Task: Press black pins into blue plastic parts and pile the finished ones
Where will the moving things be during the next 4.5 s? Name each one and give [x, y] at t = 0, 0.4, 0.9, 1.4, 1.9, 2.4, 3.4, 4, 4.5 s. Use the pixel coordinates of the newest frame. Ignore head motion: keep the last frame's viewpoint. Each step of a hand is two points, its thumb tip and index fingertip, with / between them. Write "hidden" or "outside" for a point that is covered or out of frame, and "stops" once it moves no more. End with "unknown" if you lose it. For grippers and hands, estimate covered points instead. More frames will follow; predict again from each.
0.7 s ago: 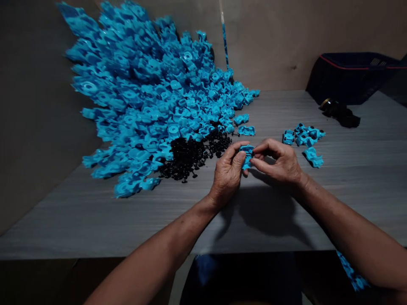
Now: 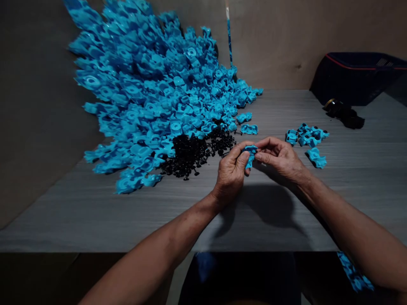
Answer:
blue plastic toy car body: [250, 157] [249, 158] [202, 132] [247, 175] [234, 158] [234, 151] [250, 158] stops
black axle pin: hidden hidden hidden hidden [245, 150] [260, 148] [252, 154] [253, 152] hidden
left hand: [250, 151]/[255, 147] [252, 147]/[253, 143] [217, 129]/[206, 118] [246, 175]/[252, 176] [237, 159]/[238, 148] [240, 149]/[236, 142] [259, 160]/[255, 146] [254, 152]/[255, 146] [254, 154]/[257, 149]
right hand: [254, 155]/[256, 149] [253, 153]/[257, 151] [252, 158]/[246, 145] [247, 150]/[237, 142] [250, 154]/[245, 155] [261, 148]/[266, 144] [257, 156]/[256, 158] [258, 156]/[258, 157] [256, 156]/[256, 151]

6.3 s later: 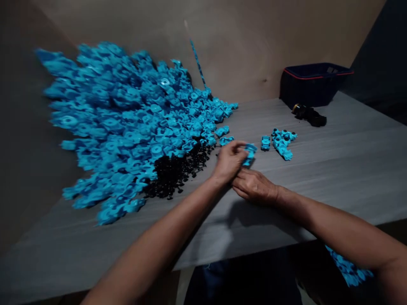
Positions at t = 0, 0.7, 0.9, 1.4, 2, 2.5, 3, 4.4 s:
blue plastic toy car body: [249, 154] [272, 154] [272, 154] hidden hidden hidden hidden hidden
blue plastic toy car body: [226, 141] [228, 134] [212, 143] [226, 168] [228, 172] [226, 172] [225, 170] [222, 169]
black axle pin: hidden [231, 177] [233, 169] [229, 160] [229, 157] [228, 155] [228, 155] [250, 124]
left hand: [251, 154]/[248, 147] [229, 139]/[229, 134] [223, 148]/[219, 149] [232, 170]/[228, 158] [236, 172]/[231, 159] [226, 166]/[229, 159] [226, 167]/[226, 160] [219, 158]/[224, 158]
right hand: [233, 186]/[234, 188] [233, 179]/[232, 180] [237, 172]/[238, 171] [232, 161]/[231, 161] [232, 170]/[228, 174] [232, 169]/[229, 171] [232, 169]/[234, 163] [246, 128]/[248, 127]

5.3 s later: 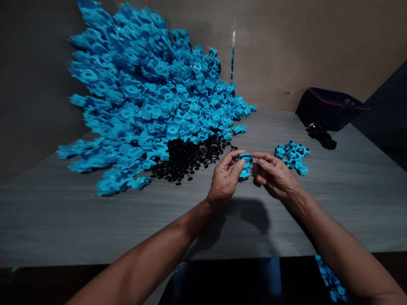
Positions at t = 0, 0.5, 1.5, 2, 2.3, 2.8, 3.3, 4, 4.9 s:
black axle pin: hidden hidden [260, 158] [257, 161] [259, 156] [259, 156] [249, 166] stops
left hand: [247, 160]/[245, 154] [252, 166]/[251, 160] [242, 159]/[248, 155] [245, 159]/[249, 159] [248, 161]/[248, 158] [253, 173]/[247, 167] [250, 168]/[244, 159] [258, 171]/[252, 159] [250, 165]/[251, 157]
right hand: [257, 160]/[253, 155] [258, 166]/[252, 162] [263, 165]/[263, 155] [258, 162]/[259, 159] [257, 162]/[261, 160] [264, 155]/[261, 156] [254, 165]/[254, 165] [254, 169]/[254, 172] [254, 169]/[256, 165]

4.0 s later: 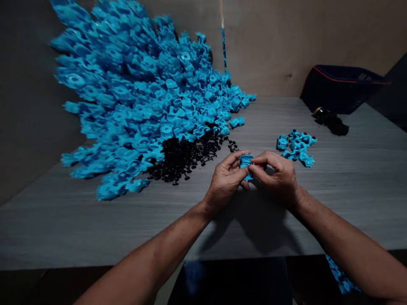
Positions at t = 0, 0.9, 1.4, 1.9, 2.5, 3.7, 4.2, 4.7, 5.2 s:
blue plastic toy car body: [246, 166] [246, 165] [246, 165] [245, 168] [236, 150] hidden hidden hidden hidden
blue plastic toy car body: [237, 122] [237, 122] [237, 122] [237, 122] [237, 122] hidden [246, 178] [242, 179] [238, 180]
bunch of black pins: hidden hidden hidden hidden hidden hidden hidden [197, 152] [209, 157]
left hand: [255, 167]/[250, 154] [246, 161]/[248, 151] [245, 163]/[248, 152] [244, 164]/[249, 156] [238, 144]/[236, 143] [251, 132]/[255, 130] [245, 188]/[247, 175] [243, 184]/[241, 180] [239, 182]/[240, 176]
right hand: [251, 165]/[250, 168] [250, 165]/[253, 161] [251, 161]/[250, 160] [248, 166]/[248, 162] [240, 174]/[236, 166] [258, 158]/[255, 150] [257, 160]/[256, 153] [216, 154]/[209, 139] [226, 158]/[221, 149]

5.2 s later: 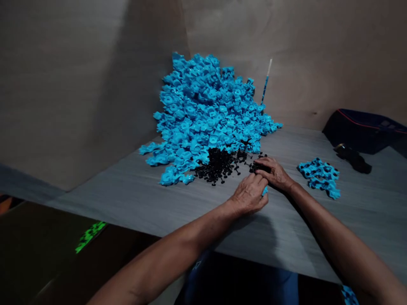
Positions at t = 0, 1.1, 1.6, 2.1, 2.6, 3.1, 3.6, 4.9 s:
blue plastic toy car body: [264, 191] [253, 172] [260, 168] [268, 173] [270, 172] [280, 175] [281, 176] [278, 178]
bunch of black pins: [258, 165] [277, 161] stops
left hand: [264, 193]/[265, 188] [261, 171]/[259, 164] [250, 159]/[263, 160] [262, 166]/[270, 165] [267, 165]/[269, 159] [274, 170]/[280, 164] [276, 171]/[281, 164] [280, 174]/[282, 169]
right hand: [255, 170]/[252, 162] [284, 172]/[284, 173] [277, 175]/[276, 176] [288, 167]/[290, 168] [287, 173]/[288, 172] [285, 175]/[285, 176] [285, 176]/[285, 178] [281, 179]/[279, 174]

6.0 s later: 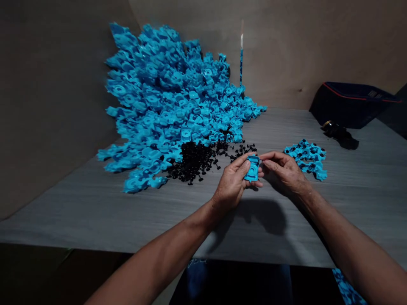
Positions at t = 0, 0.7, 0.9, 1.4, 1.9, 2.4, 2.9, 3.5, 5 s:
blue plastic toy car body: [252, 168] [249, 166] [231, 158] [232, 155] [246, 161] [253, 165] [248, 164] [257, 169] [256, 173]
black axle pin: hidden hidden hidden [256, 156] [271, 151] [263, 158] [268, 154] [259, 168] hidden
left hand: [254, 160]/[256, 154] [246, 154]/[249, 152] [236, 144]/[230, 150] [243, 152]/[236, 152] [254, 165]/[250, 152] [260, 169]/[256, 162] [255, 164]/[252, 150] [265, 169]/[261, 156] [255, 166]/[261, 161]
right hand: [263, 162]/[260, 160] [265, 158]/[262, 158] [271, 156]/[267, 155] [258, 156]/[256, 156] [272, 154]/[275, 153] [266, 161]/[268, 159] [269, 158]/[271, 156] [261, 171]/[256, 169] [262, 169]/[258, 163]

